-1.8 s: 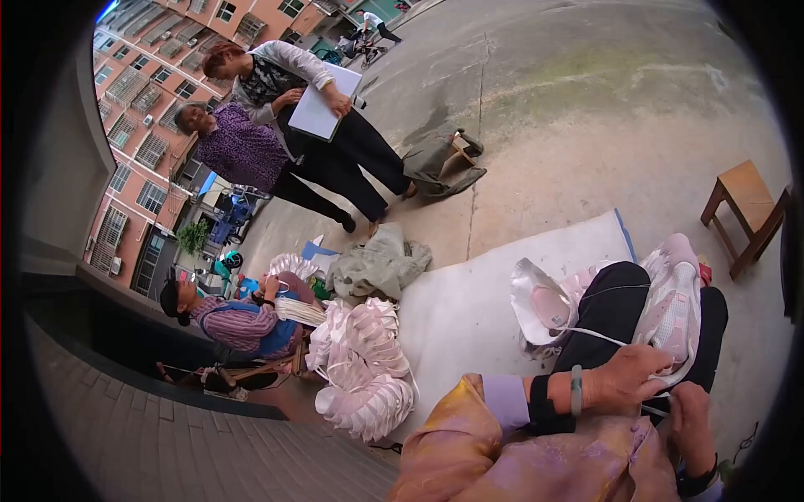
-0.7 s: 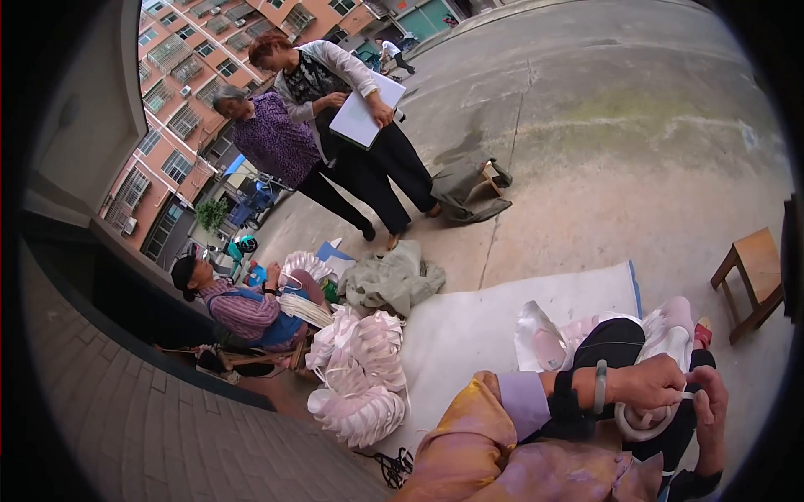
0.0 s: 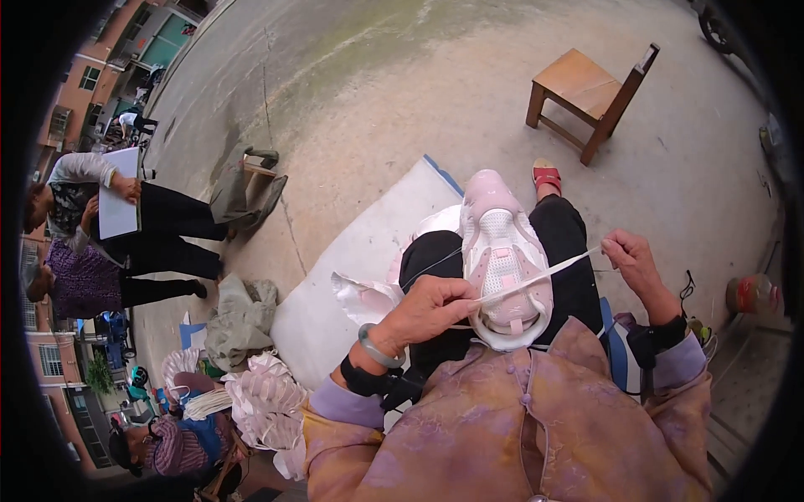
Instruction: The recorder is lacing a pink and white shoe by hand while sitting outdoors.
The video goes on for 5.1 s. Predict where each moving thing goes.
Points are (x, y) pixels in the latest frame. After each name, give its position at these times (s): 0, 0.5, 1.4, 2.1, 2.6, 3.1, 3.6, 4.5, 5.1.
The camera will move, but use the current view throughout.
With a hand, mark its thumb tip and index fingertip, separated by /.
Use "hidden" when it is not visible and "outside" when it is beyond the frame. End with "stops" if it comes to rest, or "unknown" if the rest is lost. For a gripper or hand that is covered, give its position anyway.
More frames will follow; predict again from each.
pink and white shoe: (504, 260) (510, 260) (509, 263) (506, 260) (515, 254) (520, 244) (521, 246) (500, 264) (495, 263)
white shoelace: (540, 276) (534, 275) (516, 255) (514, 250) (523, 254) (523, 249) (520, 249) (505, 259) (513, 258)
left hand: (477, 305)/(479, 308) (513, 290)/(513, 285) (505, 260)/(500, 254) (505, 254)/(500, 250) (508, 261)/(501, 250) (510, 261)/(502, 249) (509, 261)/(501, 250) (501, 271)/(497, 256) (487, 254)/(483, 257)
right hand: (605, 241)/(608, 256) (555, 260)/(551, 243) (534, 263)/(534, 257) (530, 254)/(532, 252) (536, 255)/(539, 252) (538, 250)/(541, 250) (535, 250)/(538, 250) (518, 258)/(516, 256) (519, 273)/(524, 251)

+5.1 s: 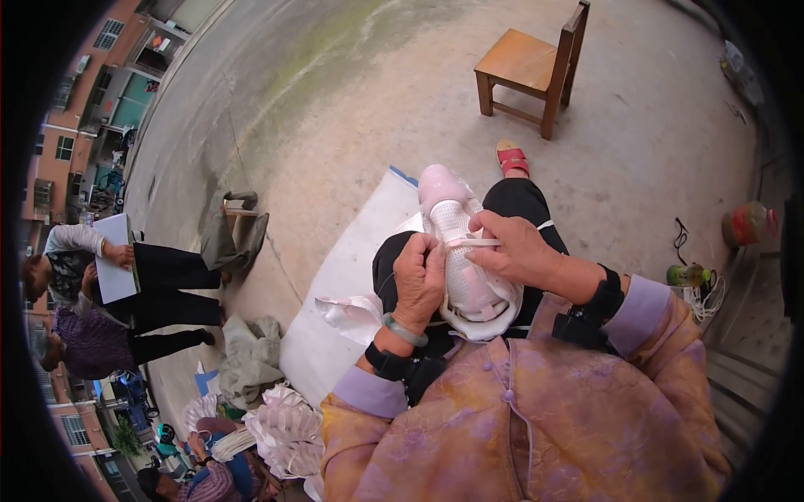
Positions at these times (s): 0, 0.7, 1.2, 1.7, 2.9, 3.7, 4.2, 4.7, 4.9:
left hand: (440, 244)/(438, 248) (378, 296)/(367, 279) (458, 277)/(447, 260) (455, 276)/(444, 265) (209, 314)/(206, 312) (133, 335)/(137, 334) (366, 330)/(366, 343) (461, 269)/(472, 259) (462, 268)/(473, 250)
right hand: (475, 255)/(477, 234) (491, 271)/(491, 221) (483, 268)/(489, 233) (480, 270)/(484, 241) (669, 180)/(670, 177) unknown

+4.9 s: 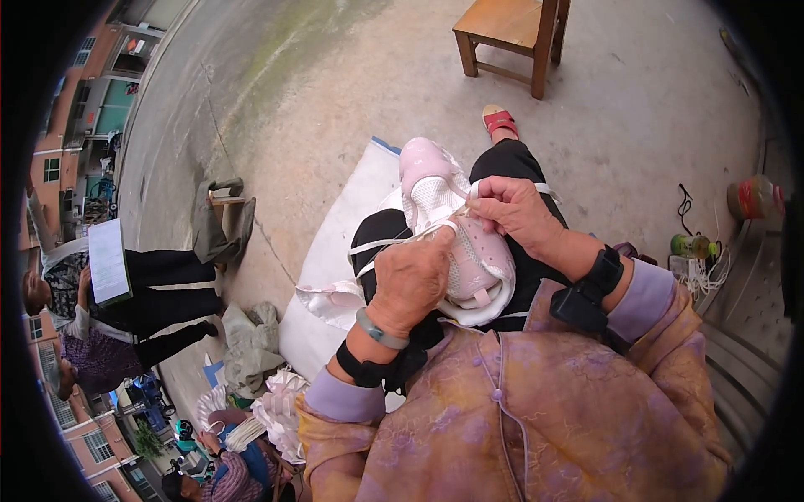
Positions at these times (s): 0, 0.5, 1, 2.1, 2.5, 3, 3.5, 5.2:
pink and white shoe: (457, 232) (457, 233) (457, 233) (474, 209) (457, 223) (461, 217) (460, 221) (453, 224)
white shoelace: (448, 218) (449, 218) (449, 222) (453, 216) (434, 227) (445, 215) stops
left hand: (441, 249)/(453, 229) (439, 250)/(455, 223) (445, 248)/(452, 227) (432, 235)/(437, 244) (416, 243)/(424, 241) (423, 240)/(420, 243) (422, 242)/(420, 241) (412, 256)/(411, 243)
right hand: (471, 201)/(469, 207) (466, 202)/(468, 209) (463, 215)/(468, 211) (498, 210)/(498, 211) (474, 226)/(460, 210) (527, 77)/(508, 48) unknown

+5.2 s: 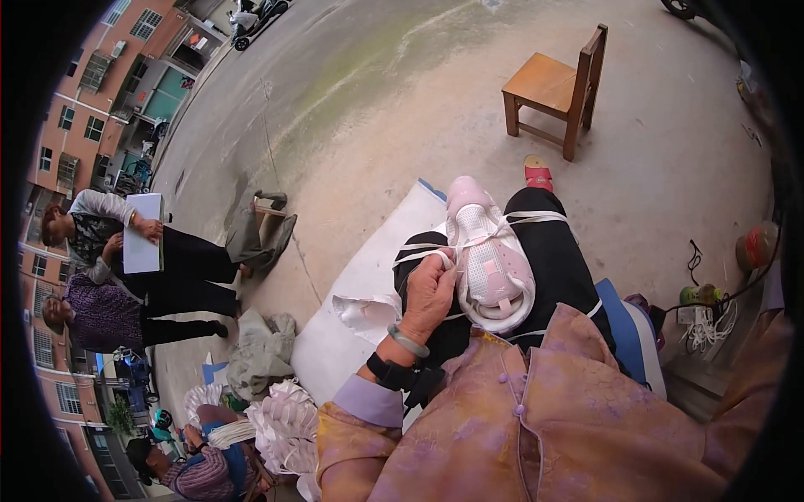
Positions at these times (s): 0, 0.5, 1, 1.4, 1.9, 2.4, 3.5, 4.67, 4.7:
white shoelace: (484, 238) (487, 240) (467, 243) (465, 232) (465, 230) (464, 234) (467, 246) (485, 248) (490, 245)
left hand: (452, 271)/(453, 259) (453, 252)/(453, 259) (458, 246)/(460, 250) (463, 242)/(463, 243) (476, 262)/(457, 236) (465, 267)/(460, 248) (466, 262)/(464, 250) (462, 261)/(445, 252) (462, 261)/(444, 250)

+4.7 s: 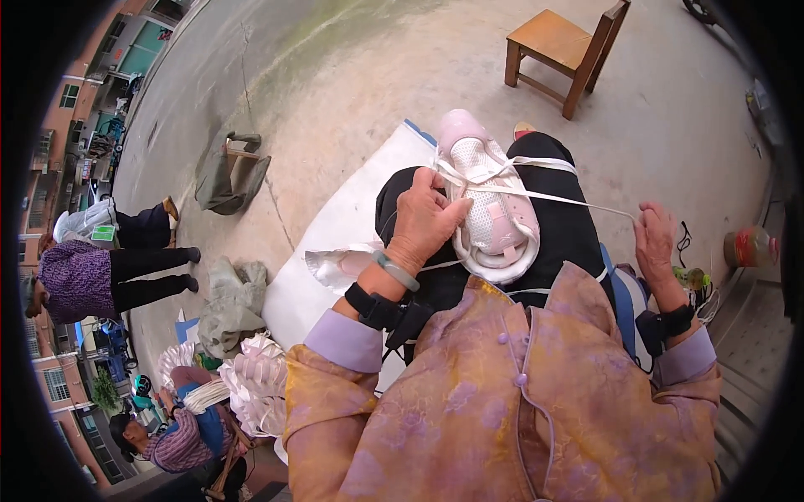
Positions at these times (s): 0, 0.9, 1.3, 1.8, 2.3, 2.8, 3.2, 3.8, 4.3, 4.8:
white shoelace: (492, 188) (482, 186) (483, 185) (485, 187) (493, 182) (493, 183) (494, 185) (505, 173) (494, 182) (441, 213)
left hand: (464, 201)/(443, 188) (440, 177)/(445, 169) (440, 183)/(441, 178) (450, 189)/(443, 178) (484, 189)/(450, 151) (489, 184)/(456, 150) (488, 189)/(459, 147) (490, 192)/(490, 187) (478, 215)/(473, 218) (272, 337)/(275, 347)
right hand: (640, 222)/(641, 219) (526, 215)/(525, 205) (605, 236)/(609, 232) (574, 221)/(575, 207) (500, 215)/(515, 176) (500, 204)/(506, 187) (511, 199)/(511, 188) (512, 191)/(513, 181) (504, 202)/(507, 167) (516, 175)/(512, 156)

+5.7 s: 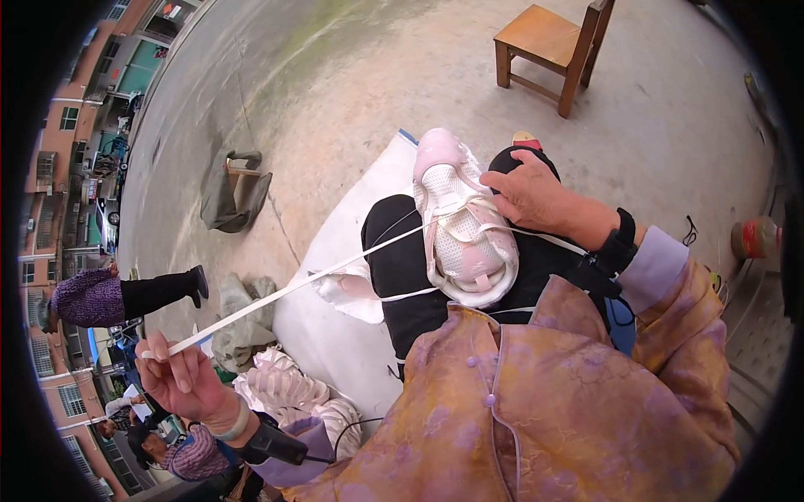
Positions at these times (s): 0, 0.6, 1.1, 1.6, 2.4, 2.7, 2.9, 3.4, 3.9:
white shoelace: (427, 225) (450, 209) (451, 217) (450, 224) (450, 219) (447, 219) (463, 220) (454, 228) (446, 242)
left hand: (140, 358)/(157, 370) (169, 364)/(182, 373) (205, 413)/(216, 417) (208, 405)/(215, 408) (250, 268)/(248, 254) (305, 246)/(309, 237) (393, 233)/(399, 226) (452, 232)/(458, 231) (464, 239)/(444, 175)
right hand: (496, 194)/(494, 192) (477, 176)/(471, 186) (475, 178)/(465, 189) (520, 241)/(514, 219) unknown

